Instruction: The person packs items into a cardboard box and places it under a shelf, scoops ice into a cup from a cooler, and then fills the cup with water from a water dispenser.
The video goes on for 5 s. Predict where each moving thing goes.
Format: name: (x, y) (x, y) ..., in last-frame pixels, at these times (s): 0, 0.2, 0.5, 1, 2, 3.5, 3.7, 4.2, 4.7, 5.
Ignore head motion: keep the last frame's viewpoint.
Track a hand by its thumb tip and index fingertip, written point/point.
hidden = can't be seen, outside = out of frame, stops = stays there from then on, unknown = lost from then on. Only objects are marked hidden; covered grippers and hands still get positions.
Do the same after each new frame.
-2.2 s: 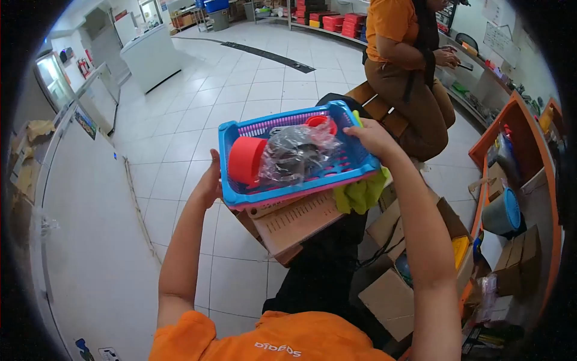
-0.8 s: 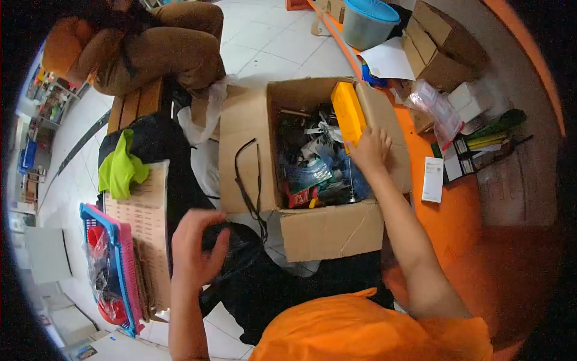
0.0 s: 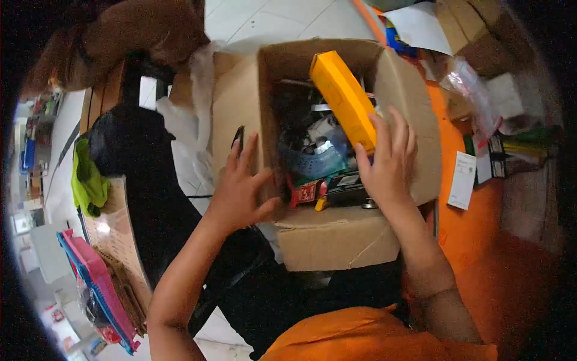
yellow rectangular carton: (344, 101) (322, 102) stops
translucent blue round plastic rack: (314, 155) (314, 155) (314, 155) (314, 155) (312, 147) (269, 122) (273, 124) (274, 123) (279, 127) (270, 142)
teal and grey cloth: hidden hidden hidden hidden (379, 184) (403, 123) (363, 66) (328, 123) stops
small silver metal tool: hidden hidden hidden hidden hidden hidden hidden hidden (355, 163) (402, 139)
left hand: (272, 199)/(269, 172) (266, 209)/(269, 175) (264, 213)/(267, 178) (267, 213)/(270, 174) (286, 214)/(279, 153) (262, 162)/(258, 161) (264, 161)/(258, 167) (261, 162)/(258, 164) (261, 164)/(258, 162) (245, 157)/(249, 165)
right hand: (356, 150)/(363, 125) (303, 185)/(297, 175) (316, 152)/(309, 144) (313, 170)/(318, 139) (301, 162)/(316, 135) (417, 112)/(416, 106) (393, 63)/(395, 49) (363, 171)/(361, 169) (359, 165)/(361, 164) (419, 160)/(421, 156)

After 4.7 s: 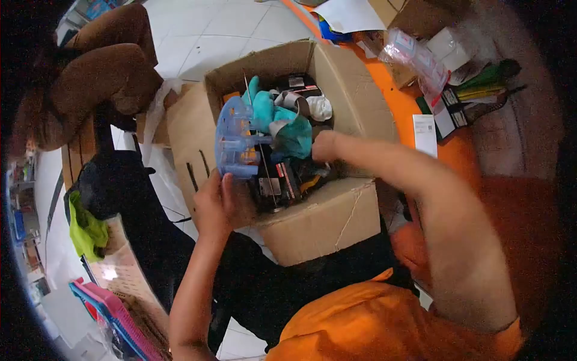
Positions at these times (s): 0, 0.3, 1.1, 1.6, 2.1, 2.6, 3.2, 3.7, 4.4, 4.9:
stacked blue and pink baskets with red scoops: (115, 320) (115, 320) (115, 320) (115, 320) (115, 320) (115, 320) (115, 320) (115, 320) (111, 350) (276, 131)
translucent blue round plastic rack: (236, 140) (230, 157) (234, 153) (235, 159) (285, 178) (344, 148) (314, 159) (314, 159) (314, 159) hidden
small silver metal tool: (317, 153) (329, 119) hidden hidden hidden hidden hidden hidden hidden hidden
left hand: (227, 175)/(225, 174) (214, 173)/(220, 179) (209, 169)/(221, 170) (207, 170)/(223, 170) (261, 200)/(273, 191) (256, 207)/(234, 172) (208, 194)/(202, 202) (206, 337)/(167, 317) outside (111, 316)/(101, 307)
right hand: (321, 154)/(323, 153) (348, 131)/(352, 128) unknown

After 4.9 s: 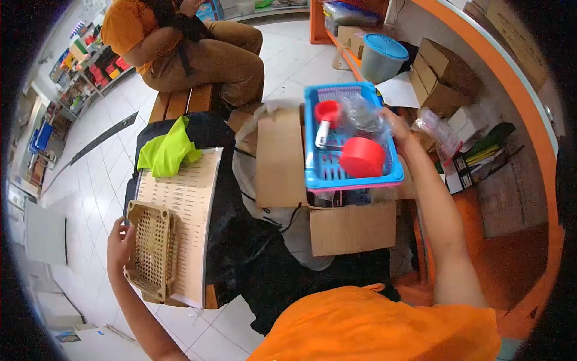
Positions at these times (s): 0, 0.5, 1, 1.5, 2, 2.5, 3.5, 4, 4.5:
stacked blue and pink baskets with red scoops: (352, 137) (355, 158) (378, 142) stops
tan perforated basket: (151, 250) (143, 230) (311, 166) (329, 170) (350, 139) stops
lime green cloth: (169, 150) (169, 150) (169, 150) (170, 145) (340, 122) (339, 142) stops
laminated printed sheets: (180, 224) (180, 224) (180, 224) (180, 224) (180, 224) (180, 224) (171, 223) (248, 167) (316, 209)
left hand: (132, 228)/(124, 217) (126, 208)/(129, 209) (255, 177)/(232, 155) (156, 149)/(151, 135) (274, 110)/(278, 103) (240, 164)/(237, 154) (139, 227)/(127, 228) (175, 217)/(168, 192) (222, 184)/(239, 163)
right hand: (375, 110)/(364, 116) (353, 172)/(358, 156) (364, 148)/(363, 132) (352, 168)/(355, 146) (333, 136)/(334, 117) (355, 177)/(354, 162) (202, 222)/(205, 206) (306, 167)/(288, 154) (363, 174)/(348, 165)

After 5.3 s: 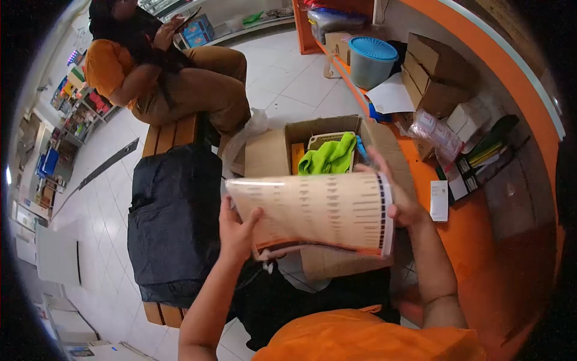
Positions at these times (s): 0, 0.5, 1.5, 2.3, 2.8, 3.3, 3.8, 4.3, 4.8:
laminated printed sheets: (311, 215) (348, 94) (340, 109) (333, 102) (328, 116) (321, 123) (323, 122) (332, 119) (407, 98)
left hand: (259, 206)/(243, 190) (316, 113)/(299, 97) (337, 117)/(329, 114) (330, 115)/(323, 113) (319, 135)/(312, 120) (142, 213)/(118, 211) (140, 253)/(147, 262) (139, 252)/(138, 256) (329, 216)/(334, 206)
right hand: (399, 205)/(370, 153) (383, 81)/(385, 68) (354, 96)/(345, 92) (345, 85)/(333, 81) (332, 102)/(326, 100) (323, 108)/(320, 103) (322, 115)/(318, 103) (352, 111)/(347, 95) (434, 81)/(440, 69)

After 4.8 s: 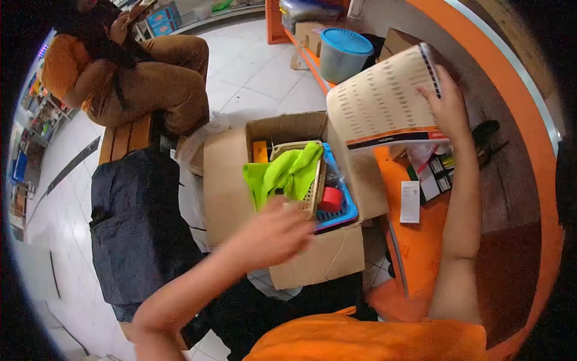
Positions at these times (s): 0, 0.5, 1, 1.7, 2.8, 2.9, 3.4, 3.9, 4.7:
stacked blue and pink baskets with red scoops: (330, 194) (327, 199) (302, 189) (295, 181) (296, 181) (301, 174) (299, 193) stops
tan perforated basket: (296, 180) (296, 180) (296, 180) (296, 180) (296, 180) (258, 170) (278, 167) stops
laminated printed sheets: (386, 101) (353, 128) (380, 157) (326, 171) (335, 178) (335, 178) hidden hidden hidden
black apron with straps: (140, 230) (140, 230) (140, 230) (140, 230) (140, 230) (140, 230) (140, 230) (140, 230) (127, 263)
left hand: (293, 235)/(299, 225) (355, 203)/(354, 189) (334, 211)/(328, 189) (314, 202)/(323, 173) (334, 179)/(321, 159) (335, 176)/(322, 157) (341, 233)/(338, 222) (91, 272)/(89, 288) (89, 288)/(87, 278)
right hand: (420, 85)/(426, 72) (398, 127)/(400, 126) (403, 173)/(409, 173) (332, 206)/(337, 205) (291, 168)/(303, 151) (255, 170)/(274, 137) (297, 175)/(303, 168) (185, 242)/(197, 222) (140, 258)/(156, 225)

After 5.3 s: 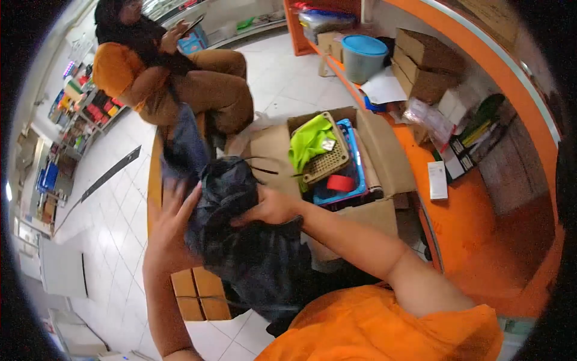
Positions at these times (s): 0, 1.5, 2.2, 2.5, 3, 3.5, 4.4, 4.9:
black apron with straps: (236, 221) (378, 157) (368, 144) (364, 151) (368, 157) (370, 153) (367, 170) (367, 170)
small flat white box: (437, 180) (437, 180) (437, 180) (437, 180) (437, 180) (437, 180) (370, 155) (364, 148)
large cardboard box: (329, 171) (330, 178) (335, 174) (334, 174) (336, 171) stops
left hand: (216, 248)/(201, 186) (260, 189)/(261, 191) (273, 187)/(269, 181) (272, 185)/(270, 180) (283, 183)/(277, 173) (288, 182)/(283, 164) (300, 189)/(288, 155) (314, 190)/(299, 154)
right hand: (233, 219)/(223, 197) (378, 137)/(376, 123) (372, 157)/(380, 129) (370, 176)/(374, 151) (349, 128)/(356, 123) (365, 152)/(368, 155) (372, 166)/(378, 146) (361, 164)/(361, 148)

